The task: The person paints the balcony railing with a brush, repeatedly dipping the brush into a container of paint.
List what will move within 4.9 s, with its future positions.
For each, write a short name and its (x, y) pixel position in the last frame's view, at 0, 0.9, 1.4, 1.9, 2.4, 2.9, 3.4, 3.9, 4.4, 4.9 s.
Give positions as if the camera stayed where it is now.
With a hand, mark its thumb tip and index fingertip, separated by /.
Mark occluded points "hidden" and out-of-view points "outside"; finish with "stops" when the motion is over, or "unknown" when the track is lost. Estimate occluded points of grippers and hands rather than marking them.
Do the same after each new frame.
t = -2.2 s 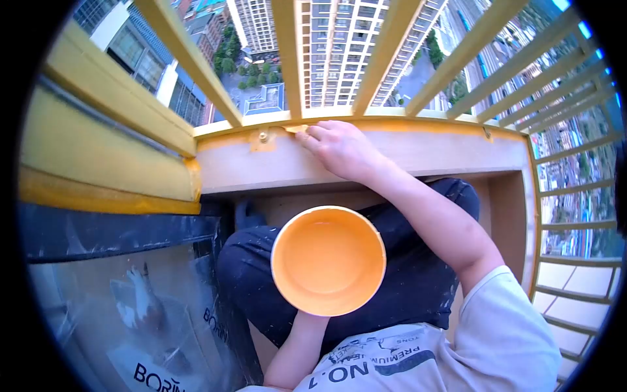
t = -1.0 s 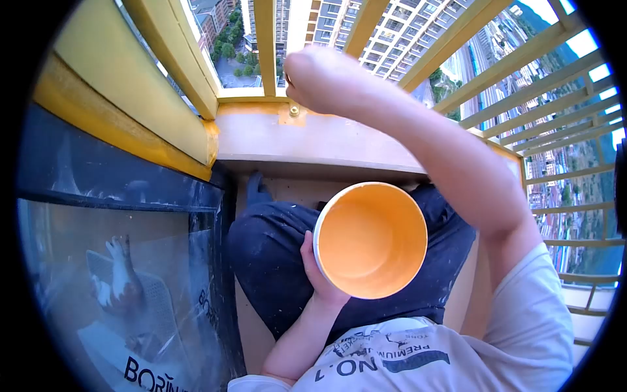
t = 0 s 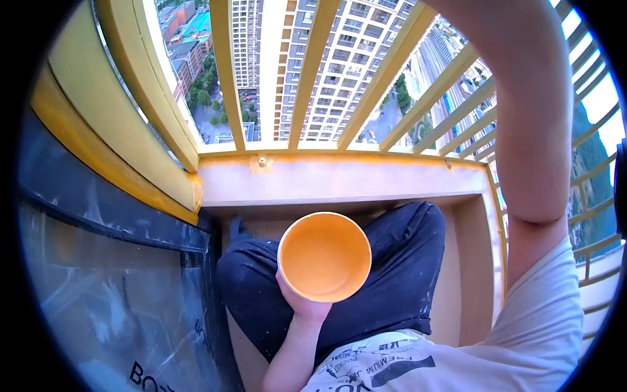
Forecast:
white tub of orange-yellow paint: (324, 257) (315, 258) (315, 258) (316, 259) (316, 260) (315, 262) (304, 271) (261, 267) (263, 254) (257, 280)
orange paintbrush: hidden (329, 151) (313, 139) (303, 137) (306, 127) (286, 103) (269, 87) (403, 136) (310, 200) (326, 117)
left hand: (298, 265)/(301, 242) (281, 266)/(300, 240) unknown
right hand: outside (330, 156)/(322, 145) (322, 144)/(308, 130) (304, 152)/(301, 139) (315, 140)/(310, 126) (290, 118)/(281, 94) (276, 102)/(272, 82) (417, 131)/(402, 122) (336, 218)/(347, 208) (334, 116)/(324, 109)

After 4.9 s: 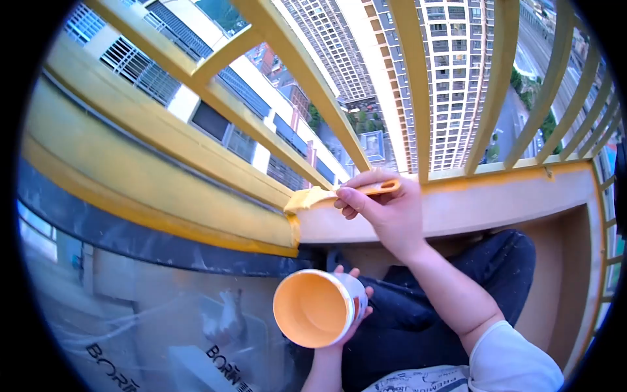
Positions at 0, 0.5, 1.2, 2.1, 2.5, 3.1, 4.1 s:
orange paintbrush: (338, 194) (288, 139) (272, 117) (245, 112) (245, 113) (268, 119) (307, 160)
right hand: (343, 193)/(339, 184) (289, 157)/(283, 136) (275, 133)/(269, 107) (249, 135)/(241, 109) (251, 130)/(251, 109) (267, 127)/(260, 109) (318, 181)/(311, 164)

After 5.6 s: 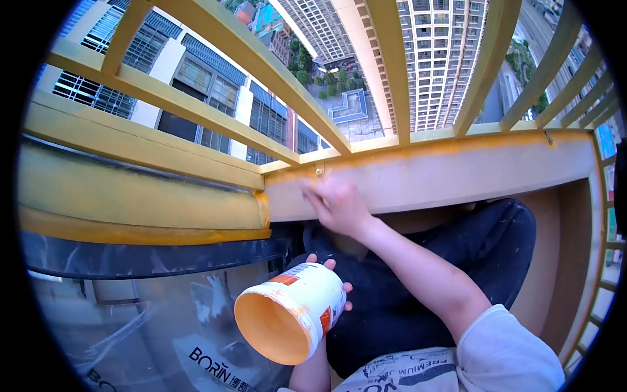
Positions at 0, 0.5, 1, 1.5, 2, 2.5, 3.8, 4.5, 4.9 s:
white tub of orange-yellow paint: (289, 314) (289, 313) (291, 313) (312, 282) (438, 257) (437, 255) (454, 276) stops
orange paintbrush: (307, 187) (301, 171) (165, 87) (402, 255) (581, 296) (472, 289) (507, 122) (540, 84) (585, 72)
left hand: (282, 292)/(311, 255) (279, 293)/(310, 254) (271, 294)/(309, 259) (278, 291)/(308, 259) (381, 262)/(412, 232) (393, 258)/(422, 238) (414, 253)/(444, 242) (417, 253)/(449, 245) (416, 252)/(452, 246)
right hand: (309, 190)/(300, 177) (314, 176)/(312, 170) (164, 72)/(164, 89) (425, 254)/(411, 243) unknown

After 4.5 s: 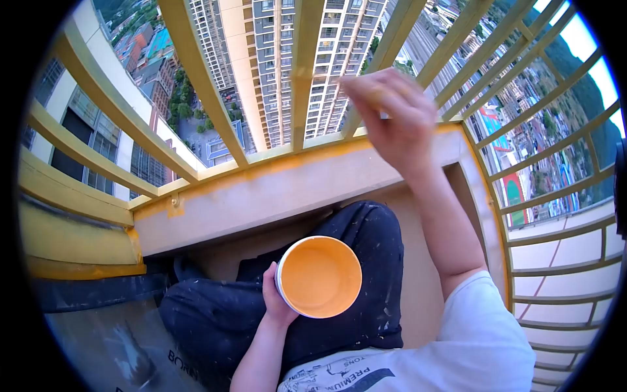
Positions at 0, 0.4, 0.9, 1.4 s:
orange paintbrush: (341, 81) (368, 48) (313, 121) (322, 97)
right hand: (351, 93)/(345, 83) (372, 58)/(376, 53) (325, 147)/(306, 127) (341, 106)/(311, 87)

